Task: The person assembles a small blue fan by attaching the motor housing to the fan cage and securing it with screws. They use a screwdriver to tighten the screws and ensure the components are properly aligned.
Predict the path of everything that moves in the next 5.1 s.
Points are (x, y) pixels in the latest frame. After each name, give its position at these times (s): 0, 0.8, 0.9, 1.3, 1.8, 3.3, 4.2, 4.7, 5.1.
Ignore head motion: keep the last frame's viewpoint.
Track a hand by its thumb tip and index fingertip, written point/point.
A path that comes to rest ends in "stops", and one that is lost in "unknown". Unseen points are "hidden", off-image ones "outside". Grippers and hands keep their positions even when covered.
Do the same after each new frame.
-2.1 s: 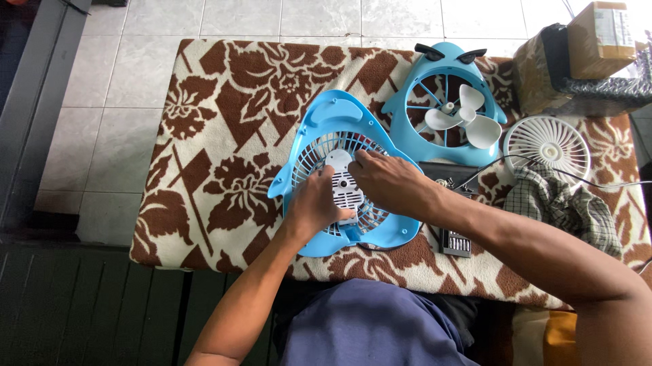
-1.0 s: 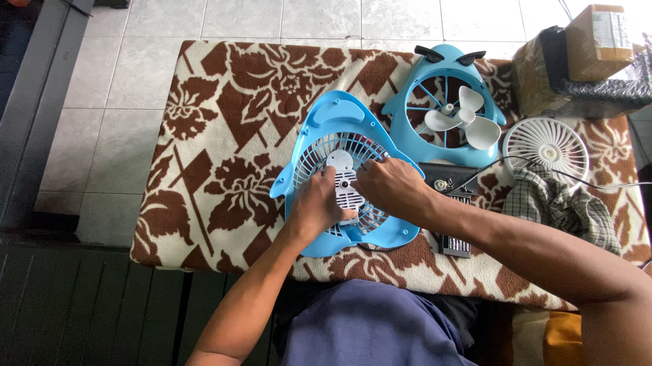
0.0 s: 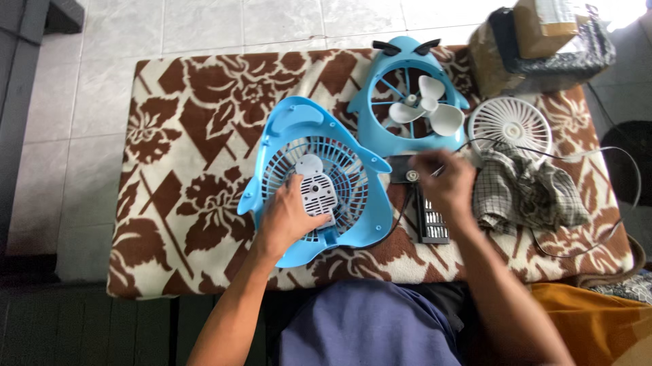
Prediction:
red-handled screwdriver: hidden hidden hidden hidden (420, 137) (323, 173) hidden hidden hidden
thin black precision screwdriver: (438, 171) (400, 206) (400, 206) (400, 206) (400, 206) hidden hidden hidden hidden
left hand: (328, 216)/(305, 178) (292, 194)/(269, 176) (300, 202)/(278, 180) (307, 207)/(291, 184) (326, 195)/(314, 171) (328, 196)/(327, 189) (319, 224)/(317, 174) (324, 222)/(318, 174) (324, 225)/(304, 182)
right hand: (411, 156)/(414, 152) (373, 169)/(369, 148) (365, 163)/(356, 138) (359, 154)/(353, 129) (430, 144)/(430, 127) (315, 189)/(328, 158) (320, 188)/(325, 164) (317, 186)/(330, 163) (323, 193)/(325, 166)

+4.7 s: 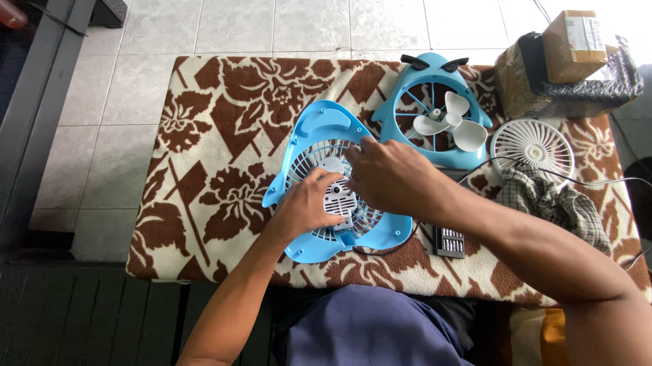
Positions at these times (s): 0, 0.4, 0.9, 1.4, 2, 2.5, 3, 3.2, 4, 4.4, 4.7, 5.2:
left hand: (342, 221)/(341, 174) (342, 224)/(327, 181) (341, 219)/(325, 185) (341, 222)/(328, 187) (342, 222)/(327, 185) (342, 222)/(326, 183) (342, 224)/(326, 189) (341, 226)/(322, 193) (340, 228)/(321, 188) (339, 228)/(320, 192) (339, 224)/(322, 186) (339, 225)/(322, 183)
right hand: (344, 182)/(357, 162) (350, 189)/(354, 164) (343, 181)/(362, 161) (343, 184)/(364, 170) (345, 188)/(370, 176) (337, 189)/(363, 172) (342, 181)/(357, 170) (350, 186)/(351, 161) (343, 188)/(353, 177) (348, 192)/(346, 176) (342, 187)/(354, 167) (344, 192)/(358, 179)

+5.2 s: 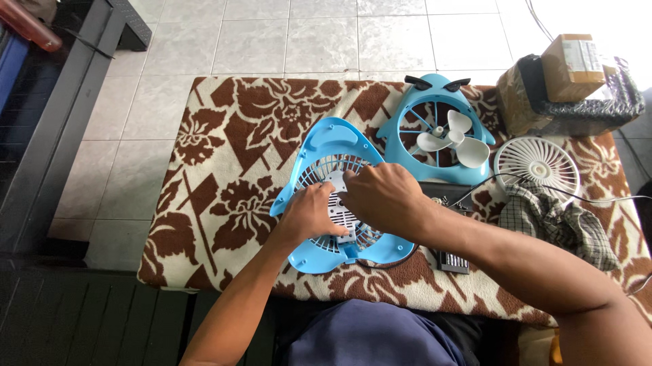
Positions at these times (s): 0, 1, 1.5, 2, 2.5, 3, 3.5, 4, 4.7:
blue fan cage with white motor housing: (339, 196) (339, 198) (340, 197) (340, 198) (341, 197) (317, 195) (302, 196) (295, 195) (282, 182)
red-handled screwdriver: hidden hidden (353, 193) (411, 168) (415, 209) (386, 213) (389, 209) (365, 209) (370, 206)
left hand: (344, 233)/(329, 193) (344, 234)/(329, 192) (344, 233)/(329, 192) (350, 235)/(334, 189) (349, 231)/(334, 186) (327, 232)/(311, 189) (320, 232)/(298, 185) (307, 232)/(293, 186) (300, 220)/(279, 175)
right hand: (348, 200)/(363, 188) (356, 199)/(354, 183) (350, 203)/(353, 184) (426, 177)/(432, 154) (413, 218)/(427, 209) (384, 230)/(395, 218) (386, 222)/(396, 204) (364, 228)/(377, 207) (367, 221)/(380, 208)

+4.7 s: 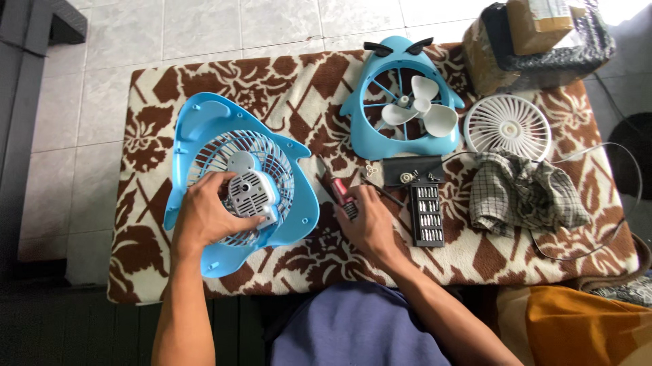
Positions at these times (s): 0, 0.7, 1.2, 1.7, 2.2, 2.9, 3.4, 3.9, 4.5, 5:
blue fan cage with white motor housing: (239, 183) (257, 141) (291, 164) (277, 173) (306, 182) (307, 182) (303, 179) (300, 178) (304, 177) (308, 179)
red-handled screwdriver: (340, 191) (349, 192) (373, 183) (401, 172) (434, 160) (387, 162) (379, 193) (375, 201) (371, 211) (371, 211)
thin black precision screwdriver: (384, 193) (393, 195) (391, 200) (390, 205) stops
left hand: (264, 220)/(236, 176) (278, 183)/(249, 137) (296, 207)/(280, 159) (287, 215)/(264, 170) (315, 221)/(292, 177) (328, 228)/(293, 165) (310, 232)/(292, 160) (314, 224)/(293, 161) (322, 219)/(299, 168) (327, 216)/(305, 162)
right hand: (337, 208)/(350, 193) (400, 205)/(404, 191) (401, 209)/(405, 196) (349, 218)/(357, 195) (453, 172)/(450, 160) (411, 178)/(397, 166) (384, 211)/(391, 192) (378, 214)/(366, 203) (354, 227)/(351, 215) (442, 177)/(440, 169)

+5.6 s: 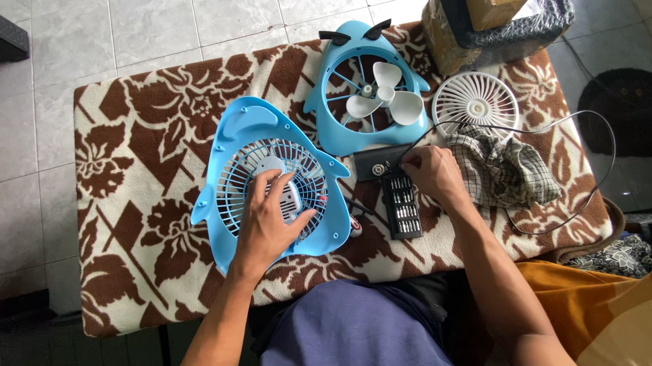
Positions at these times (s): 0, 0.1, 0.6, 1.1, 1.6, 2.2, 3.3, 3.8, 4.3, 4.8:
small metal screw: hidden hidden hidden hidden (265, 224) (280, 231) stops
small metal screw: hidden hidden hidden hidden (274, 221) (323, 200) (324, 202) (320, 203) (293, 227) (289, 228)
left hand: (313, 215)/(287, 173) (312, 214)/(287, 174) (311, 217)/(287, 176) (289, 228)/(275, 197) (267, 237)/(257, 226) (280, 236)/(282, 225) (276, 227)/(287, 225) (272, 224)/(264, 210) (236, 219)/(200, 198) (237, 219)/(203, 198)
right hand: (405, 165)/(404, 160) (405, 167)/(406, 161) (410, 167)/(407, 160) (363, 186)/(359, 178) (281, 222)/(279, 218) (329, 200)/(329, 197) (328, 205)/(330, 202) (325, 208)/(324, 199) (300, 226)/(298, 221) (297, 228)/(296, 230)

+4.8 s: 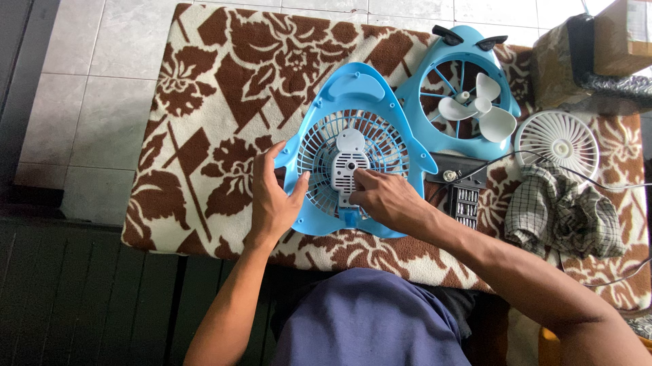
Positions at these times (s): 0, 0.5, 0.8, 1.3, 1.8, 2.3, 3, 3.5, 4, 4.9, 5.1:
thin black precision screwdriver: (433, 211) (433, 211) (433, 211) (439, 206) (438, 182) (357, 186) (353, 190) (351, 194) (342, 190) (342, 181) hidden
left hand: (308, 175)/(284, 143) (309, 173)/(284, 141) (342, 178)/(334, 153) (376, 188)/(385, 169) (346, 194)/(348, 177) (354, 194)/(354, 181) (351, 195)/(350, 186) (346, 198)/(349, 186) (346, 196)/(345, 163) (342, 200)/(344, 170) (333, 190)/(336, 172)
right hand: (360, 202)/(356, 203) (380, 181)/(375, 173) (484, 186)/(484, 174) (430, 216)/(427, 195) (442, 186)/(445, 169) (362, 192)/(357, 180) (359, 196)/(354, 186) (348, 201)/(359, 189) (343, 198)/(330, 175) (345, 203)/(341, 193) (345, 197)/(361, 196)

